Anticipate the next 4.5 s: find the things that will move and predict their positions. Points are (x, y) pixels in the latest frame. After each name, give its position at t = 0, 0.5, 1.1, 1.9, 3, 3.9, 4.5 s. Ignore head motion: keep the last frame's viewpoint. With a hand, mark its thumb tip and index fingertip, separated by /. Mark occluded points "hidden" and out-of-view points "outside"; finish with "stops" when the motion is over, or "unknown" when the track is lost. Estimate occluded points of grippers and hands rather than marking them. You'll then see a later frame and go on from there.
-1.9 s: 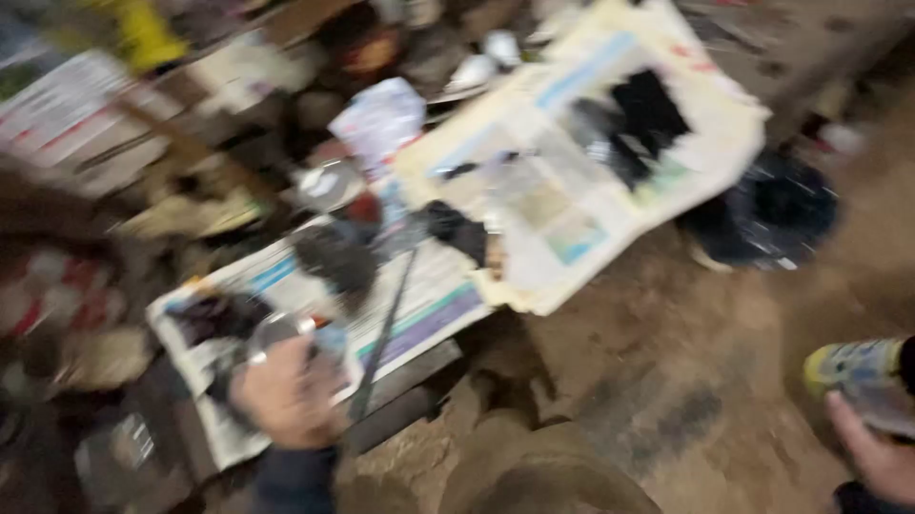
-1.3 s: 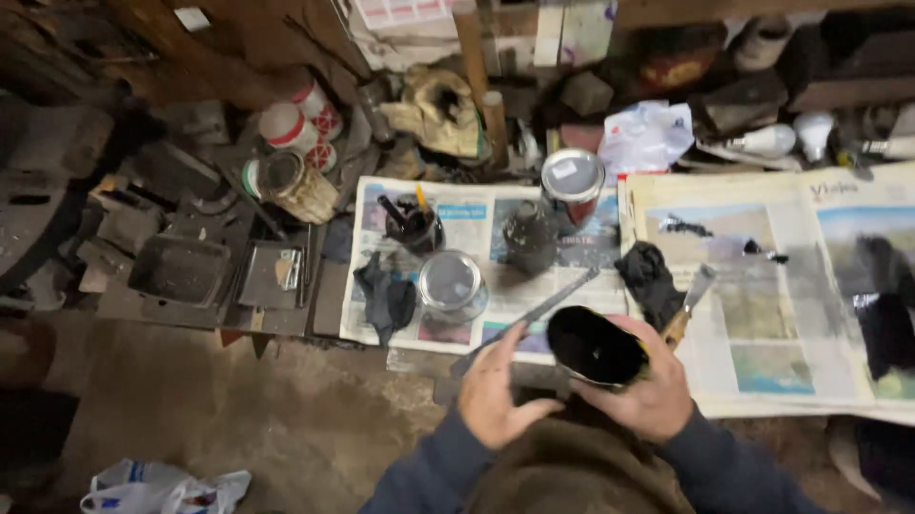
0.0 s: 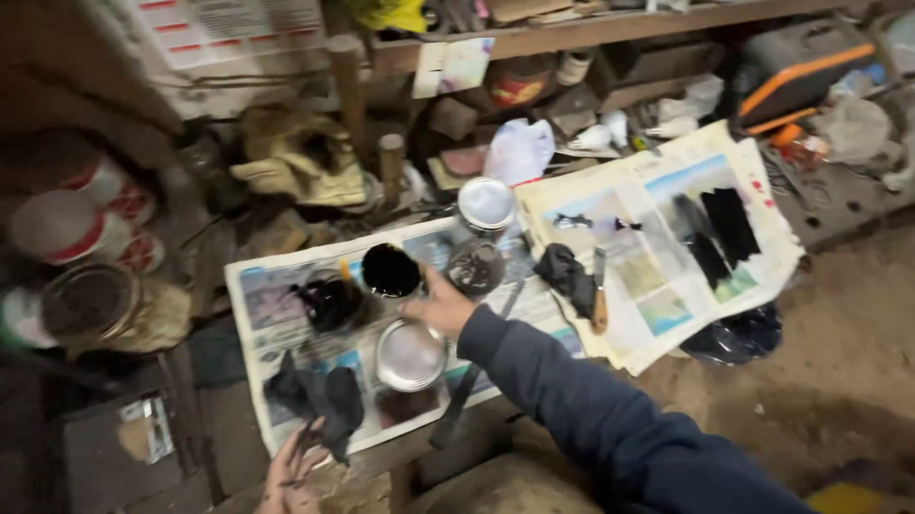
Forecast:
putty knife with wooden handle: (599, 293) (599, 293) (599, 293) (602, 289) (677, 297) (619, 275) (619, 275)
crumpled black rag: (566, 277) (566, 277) (569, 269) (550, 284) (580, 276) (604, 317) (734, 322)
right hand: (402, 306)/(407, 265) (560, 369)/(560, 359) (683, 348)/(683, 338) (637, 304)/(637, 289) (713, 313)/(685, 315) (663, 329)/(649, 302) (762, 334)/(764, 310)

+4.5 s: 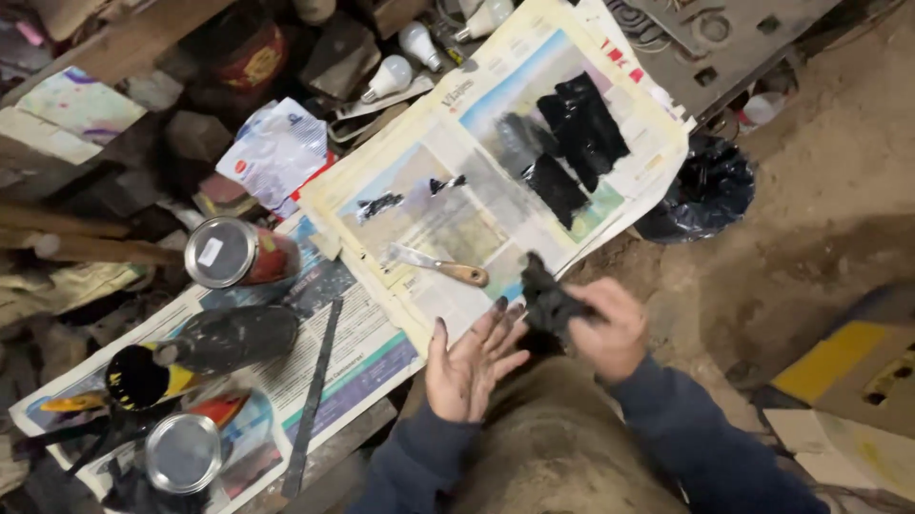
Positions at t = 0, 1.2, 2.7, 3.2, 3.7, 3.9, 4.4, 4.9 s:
putty knife with wooden handle: (440, 266) (440, 266) (341, 297) (329, 319) (338, 341) stops
newspaper sheet with black paint smears: (493, 178) (493, 178) (497, 189) (496, 181) (502, 184) (489, 194) (451, 237) (476, 227)
left hand: (448, 327)/(514, 315) (538, 331)/(538, 316) (368, 360)/(366, 328) (361, 381)/(352, 358) (428, 336)/(407, 316) (451, 312)/(441, 300) (398, 329)/(388, 320) (473, 343)/(451, 330)
right hand: (569, 316)/(560, 291) (668, 287)/(671, 273) (660, 168)/(683, 140) (660, 141)/(689, 122) (661, 132)/(658, 120) (555, 227)/(531, 207) (505, 179)/(514, 142) (539, 195)/(532, 172)

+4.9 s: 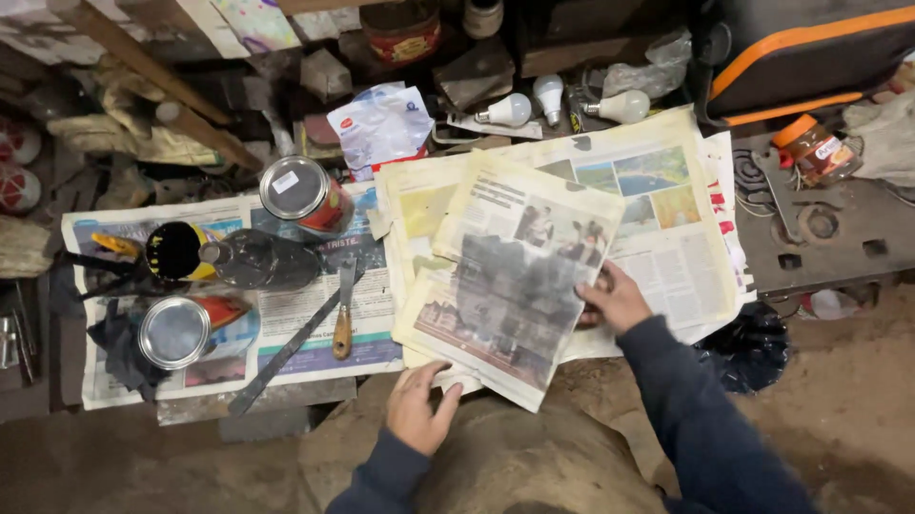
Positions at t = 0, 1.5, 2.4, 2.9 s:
newspaper sheet with black paint smears: (512, 278) (543, 377) (516, 436) (608, 475)
left hand: (456, 386)/(443, 363) (537, 378)/(548, 353) (385, 450)/(471, 462) (485, 414)/(528, 438)
right hand: (581, 285)/(587, 261) (566, 403)/(554, 370) (498, 475)/(489, 440) (607, 465)/(619, 475)

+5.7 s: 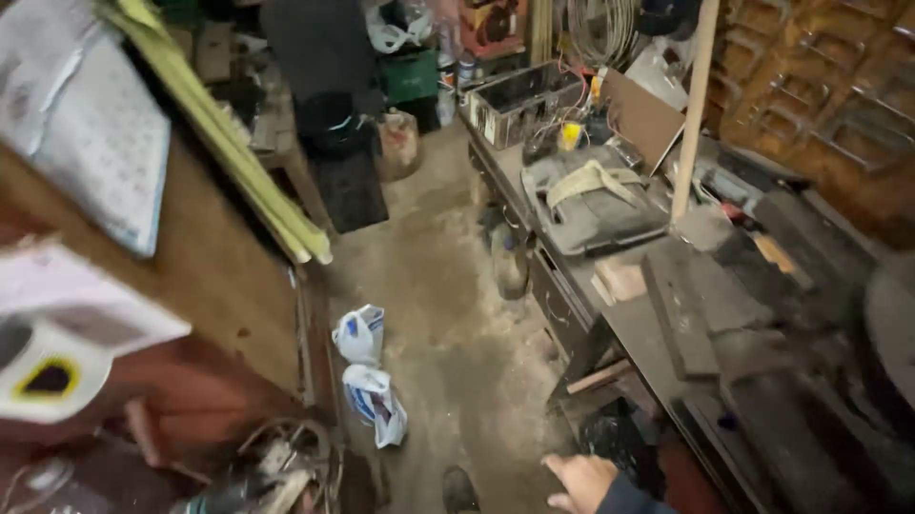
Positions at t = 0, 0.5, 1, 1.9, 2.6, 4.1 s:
dark blue-grey cloth: hidden hidden (519, 88) (539, 45) (481, 308) (519, 511)
right hand: (553, 499)/(546, 459) (510, 299)/(518, 286) (499, 155)/(506, 146) (540, 59)/(552, 58) (429, 278)/(433, 290) outside

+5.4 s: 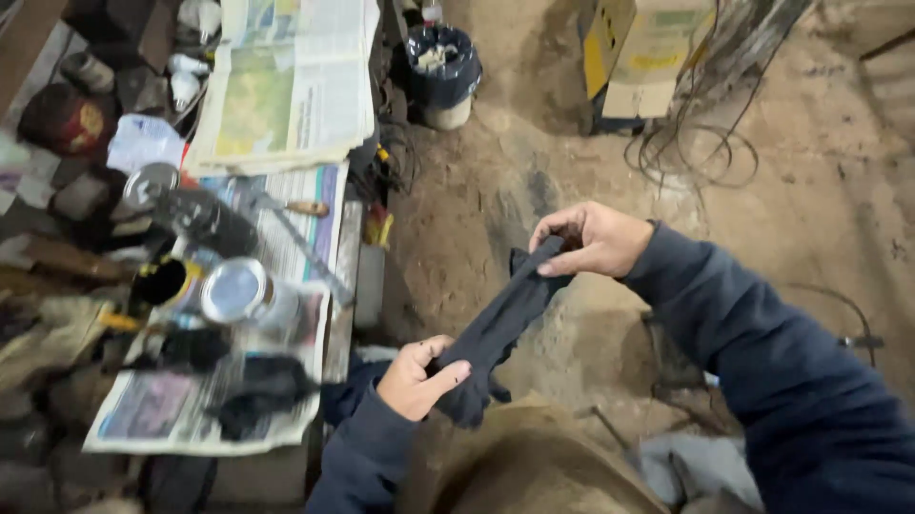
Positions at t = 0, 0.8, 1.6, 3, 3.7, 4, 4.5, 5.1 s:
dark blue-grey cloth: (500, 328) (451, 157) (430, 132) (335, 95) (324, 73) (320, 46) (381, 46) (382, 16)
dark plastic bottle: (209, 223) (209, 223) (209, 223) (209, 223) (203, 196) (308, 80) (379, 53) (380, 25)
left hand: (465, 369)/(468, 362) (423, 163)/(427, 154) (429, 160)/(415, 156) (229, 207)/(206, 225) (232, 175)/(181, 215) (333, 86)/(275, 82) (391, 31)/(363, 68) (404, 32)/(358, 31)
right hand: (544, 273)/(536, 261) (456, 137)/(445, 142) (446, 110)/(399, 84) (345, 87)/(334, 87) (321, 63)/(319, 75) (322, 36)/(315, 47) (383, 35)/(375, 50) (390, 4)/(380, 14)

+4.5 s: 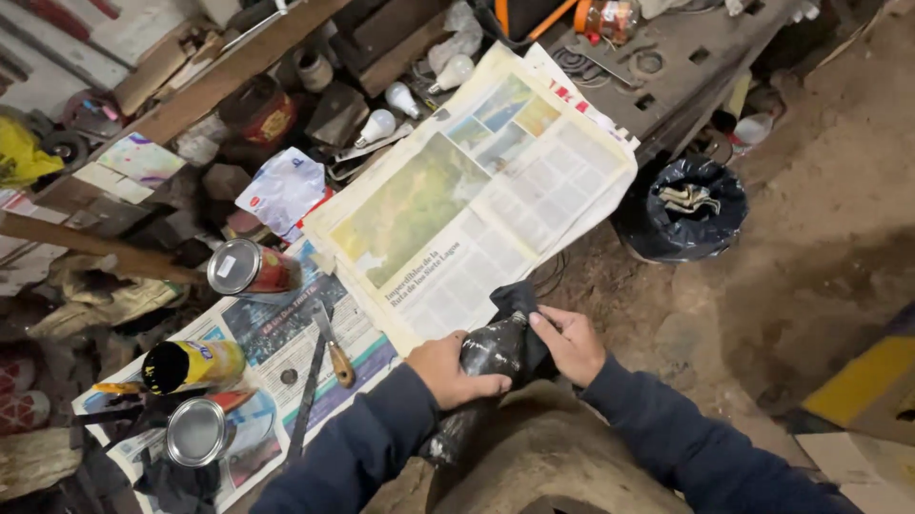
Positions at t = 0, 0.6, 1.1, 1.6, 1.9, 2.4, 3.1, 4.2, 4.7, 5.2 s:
dark blue-grey cloth: (523, 321) (556, 295) (552, 310) (502, 310) (495, 337) (515, 324) (499, 327) (490, 332) (482, 336) (483, 384)
dark plastic bottle: (482, 371) (520, 337) (393, 240) (386, 252) stops
left hand: (504, 384)/(470, 343) (528, 382)/(501, 308) (420, 258)/(365, 223) (505, 421)/(462, 297) (522, 465)/(549, 354) (534, 420)/(538, 333) (528, 435)/(545, 333) (503, 363)/(499, 310) (500, 360)/(512, 333) (483, 432)/(519, 425)
right hand: (533, 318)/(518, 311) (581, 289)/(557, 290) (586, 294)/(564, 288) (522, 349)/(519, 324) (514, 357)/(500, 334) (524, 360)/(513, 341) (515, 352)/(504, 334) (509, 355)/(491, 336) (503, 358)/(485, 344) (490, 399)/(472, 387)

